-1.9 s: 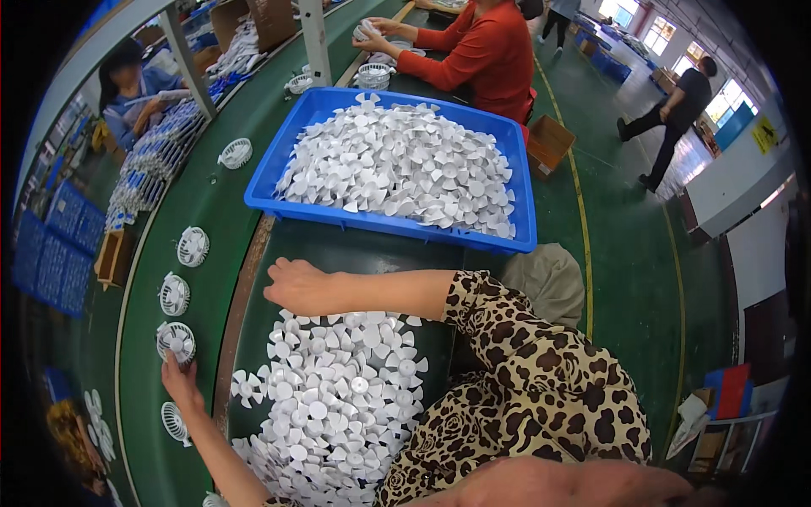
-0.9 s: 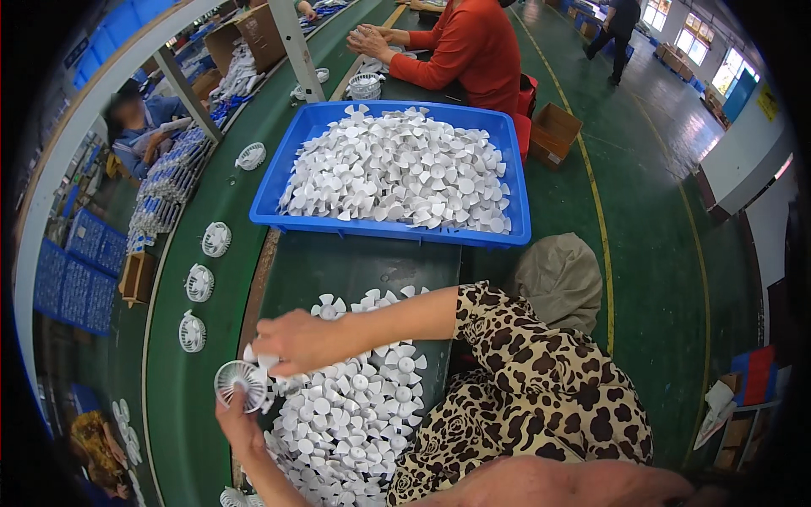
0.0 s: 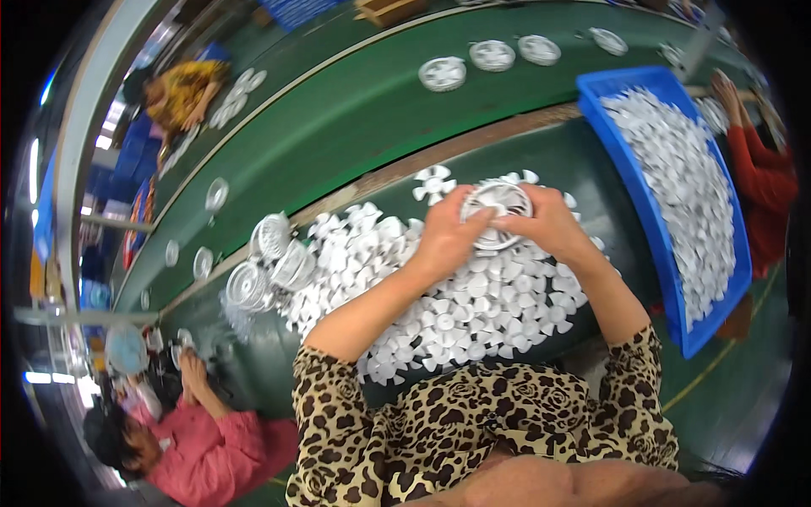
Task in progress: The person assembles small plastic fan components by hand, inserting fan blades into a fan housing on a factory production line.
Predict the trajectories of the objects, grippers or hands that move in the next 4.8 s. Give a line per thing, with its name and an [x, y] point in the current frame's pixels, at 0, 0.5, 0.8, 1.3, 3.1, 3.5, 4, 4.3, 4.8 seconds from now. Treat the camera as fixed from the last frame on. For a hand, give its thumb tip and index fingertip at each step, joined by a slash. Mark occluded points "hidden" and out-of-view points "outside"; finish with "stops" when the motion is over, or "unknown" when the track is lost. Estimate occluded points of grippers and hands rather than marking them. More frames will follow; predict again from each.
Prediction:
white round fan housing: [495, 213] [405, 115] [506, 92] stops
white round fan housing: [271, 236] [271, 236] [274, 243] [278, 252] [440, 247] [452, 191] [380, 94] stops
white round fan housing: [217, 194] [217, 194] [217, 194] [217, 194] [217, 194] [217, 194] [280, 146] [309, 143] [377, 142]
white plastic fan blade: [495, 212] [406, 115] [506, 91] stops
white plastic fan blade: hidden hidden hidden [524, 174] [443, 239] [453, 189] [381, 94] stops
white plastic fan blade: hidden hidden hidden hidden hidden hidden [556, 210] [554, 200] [564, 193]
left hand: [489, 211]/[480, 197] [400, 116]/[404, 123] [312, 163]/[322, 150] [268, 235]/[283, 214] [447, 224]/[443, 212] [457, 181]/[448, 176] [269, 151]/[261, 153] [306, 151]/[299, 150] [357, 132]/[348, 129]
right hand: [499, 222]/[503, 199] [519, 165]/[516, 156] [569, 205]/[554, 180] [542, 183]/[538, 169] [467, 240]/[473, 211] [471, 194]/[478, 192] [574, 215]/[573, 190] [556, 216]/[559, 184] [577, 210]/[576, 194]

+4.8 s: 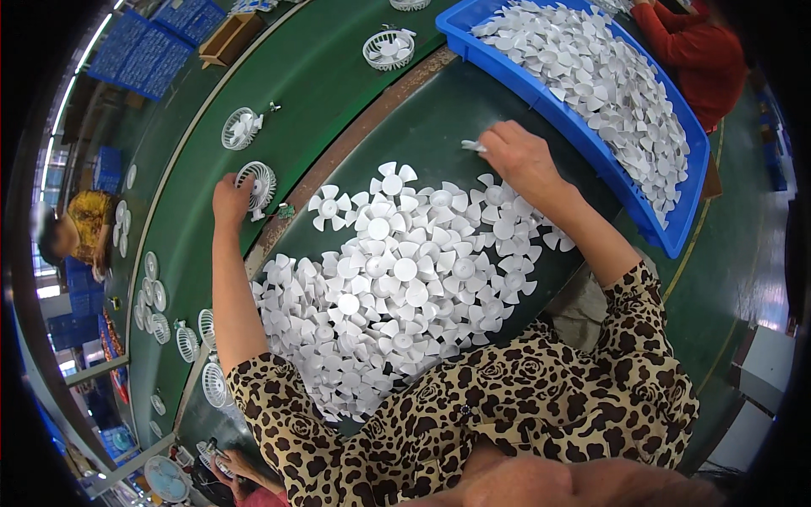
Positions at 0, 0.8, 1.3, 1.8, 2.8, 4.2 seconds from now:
white round fan housing: [255, 186] [281, 241] [324, 269] [321, 276] [410, 38] [410, 38]
white round fan housing: [188, 342] [188, 342] [188, 342] [188, 342] [175, 280] [302, 176]
white plastic fan blade: [474, 146] [457, 151] [396, 189] [343, 226] [377, 49] [377, 49]
left hand: [243, 176]/[235, 177] [261, 208]/[284, 197] [303, 210]/[331, 203] [338, 221]/[340, 212] [184, 278]/[179, 277] [285, 169]/[304, 168]
right hand: [494, 159]/[486, 143] [476, 161]/[469, 147] [416, 202]/[409, 168] [371, 228]/[353, 199] [502, 145]/[499, 127] [457, 188]/[449, 153]

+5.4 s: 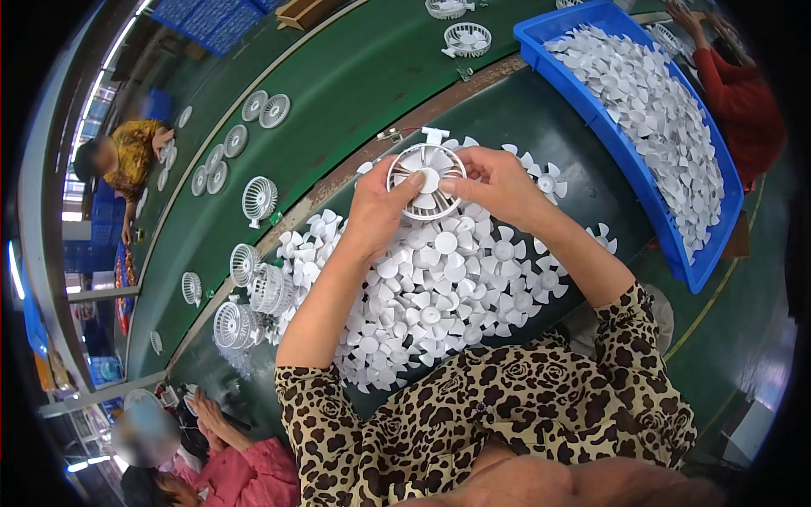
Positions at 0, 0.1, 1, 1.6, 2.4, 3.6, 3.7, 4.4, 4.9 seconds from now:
white round fan housing: [426, 181] [436, 179] [434, 190] [435, 251] [428, 282] [417, 290] [414, 295] [418, 282] [418, 282]
white plastic fan blade: [427, 179] [437, 179] [435, 190] [436, 247] [420, 278] [394, 280] [378, 277] hidden hidden
left hand: [422, 176]/[423, 165] [433, 175]/[434, 164] [430, 181]/[433, 178] [434, 273]/[439, 241] [407, 274]/[423, 236] [394, 298]/[381, 263] [377, 296]/[367, 263] unknown
right hand: [446, 186]/[447, 174] [455, 175]/[456, 165] [458, 176]/[467, 179] [456, 246]/[449, 226] [442, 298]/[422, 272] [427, 300]/[401, 273] [424, 301]/[399, 272] [480, 256]/[470, 232] [496, 208]/[490, 188]

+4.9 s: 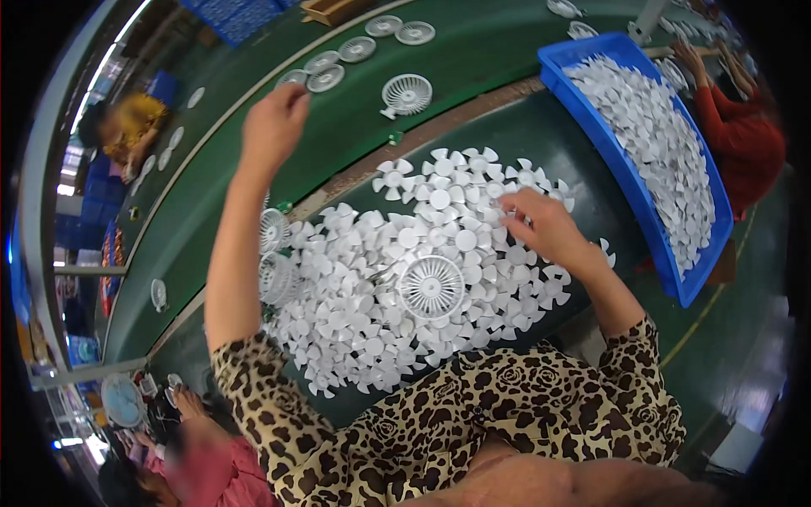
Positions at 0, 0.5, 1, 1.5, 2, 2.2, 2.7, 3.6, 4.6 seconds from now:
white round fan housing: [407, 94] [406, 99] [347, 140] [383, 150] [411, 164] [430, 170] [435, 176] [475, 50] [475, 50]
white round fan housing: [202, 274] [202, 274] [202, 274] [202, 274] [202, 274] [202, 274] [202, 274] [323, 144] [420, 173]
white plastic fan blade: hidden [477, 150] [510, 144] [508, 143] [445, 156] [435, 171] [435, 174] [475, 50] [475, 50]
white plastic fan blade: hidden hidden hidden hidden hidden hidden hidden [432, 157] [419, 171]
left hand: [304, 95]/[299, 91] [382, 97]/[382, 96] [337, 137]/[349, 140] [372, 148]/[383, 149] [381, 143]/[406, 151] [406, 152]/[424, 159] [427, 168]/[421, 161] [315, 138]/[310, 139] [411, 163]/[409, 155]
right hand: [510, 223]/[506, 204] [486, 185]/[472, 167] [525, 143]/[520, 129] [514, 150]/[504, 129] [458, 170]/[454, 141] [432, 188]/[432, 165] [438, 177]/[438, 155] [452, 168]/[444, 159] [435, 173]/[436, 129]

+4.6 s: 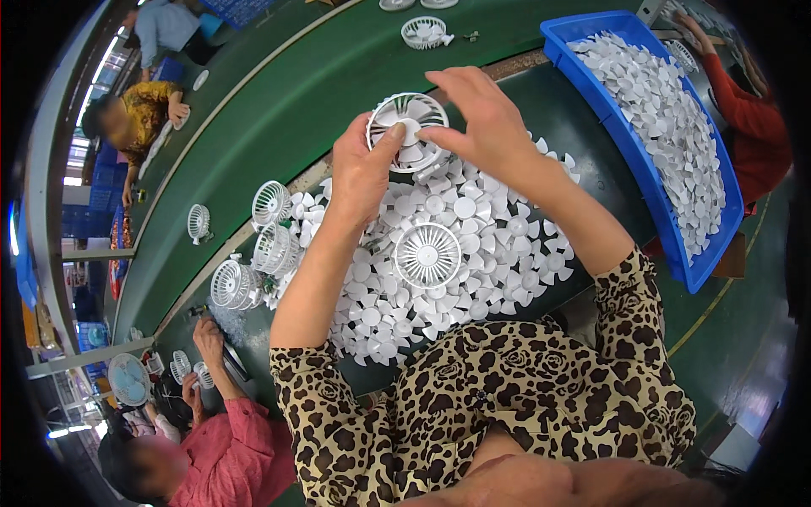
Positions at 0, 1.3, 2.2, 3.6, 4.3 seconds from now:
white round fan housing: [427, 255] [428, 227] [408, 168] [364, 62] [364, 62]
white round fan housing: [408, 132] [477, 17] stops
white round fan housing: [199, 222] [199, 222] [199, 222] [227, 170] [415, 143]
white plastic fan blade: [408, 131] [476, 20] stops
white plastic fan blade: hidden [475, 184] [407, 167] [364, 63] [364, 63]
white plastic fan blade: hidden hidden hidden [591, 192] [467, 158]
left hand: [404, 127]/[403, 120] [412, 193]/[413, 184] [413, 164]/[414, 155] [221, 174]/[217, 176] [386, 127]/[409, 137]
right hand: [428, 137]/[429, 93] [477, 197]/[482, 175] [438, 173]/[439, 128] [611, 200]/[608, 191] [480, 181]/[481, 150]

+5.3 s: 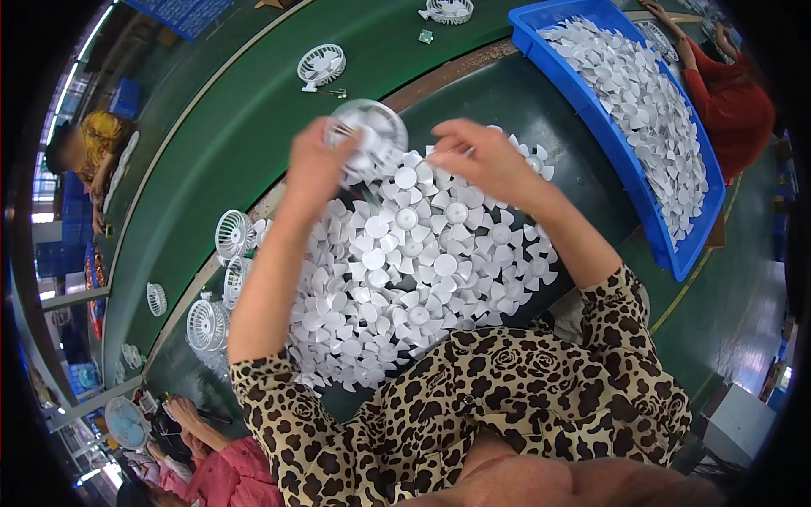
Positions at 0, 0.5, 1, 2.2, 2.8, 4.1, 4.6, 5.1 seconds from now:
white round fan housing: [367, 139] [367, 34] stops
white round fan housing: [234, 236] [234, 236] [230, 222] [392, 179] [410, 207] [302, 79] stops
white round fan housing: [156, 299] [156, 299] [156, 299] [156, 299] [156, 299] [156, 299] [192, 224] [373, 116]
white plastic fan blade: [367, 139] [367, 34] stops
white plastic fan blade: hidden [503, 146] [489, 135] [419, 150] [371, 196] [302, 79] stops
left hand: [360, 135]/[354, 129] [215, 178]/[216, 177] [211, 213]/[208, 204] [387, 174]/[386, 166] [407, 202]/[404, 186] [162, 247]/[160, 250] [177, 237]/[179, 235] [240, 152]/[256, 146]
right hand: [438, 160]/[438, 142] [512, 145]/[496, 131] [506, 148]/[498, 133] [476, 177]/[480, 138] [441, 218]/[445, 169] [549, 189]/[542, 158] [537, 169]/[537, 148] [562, 175]/[563, 154]

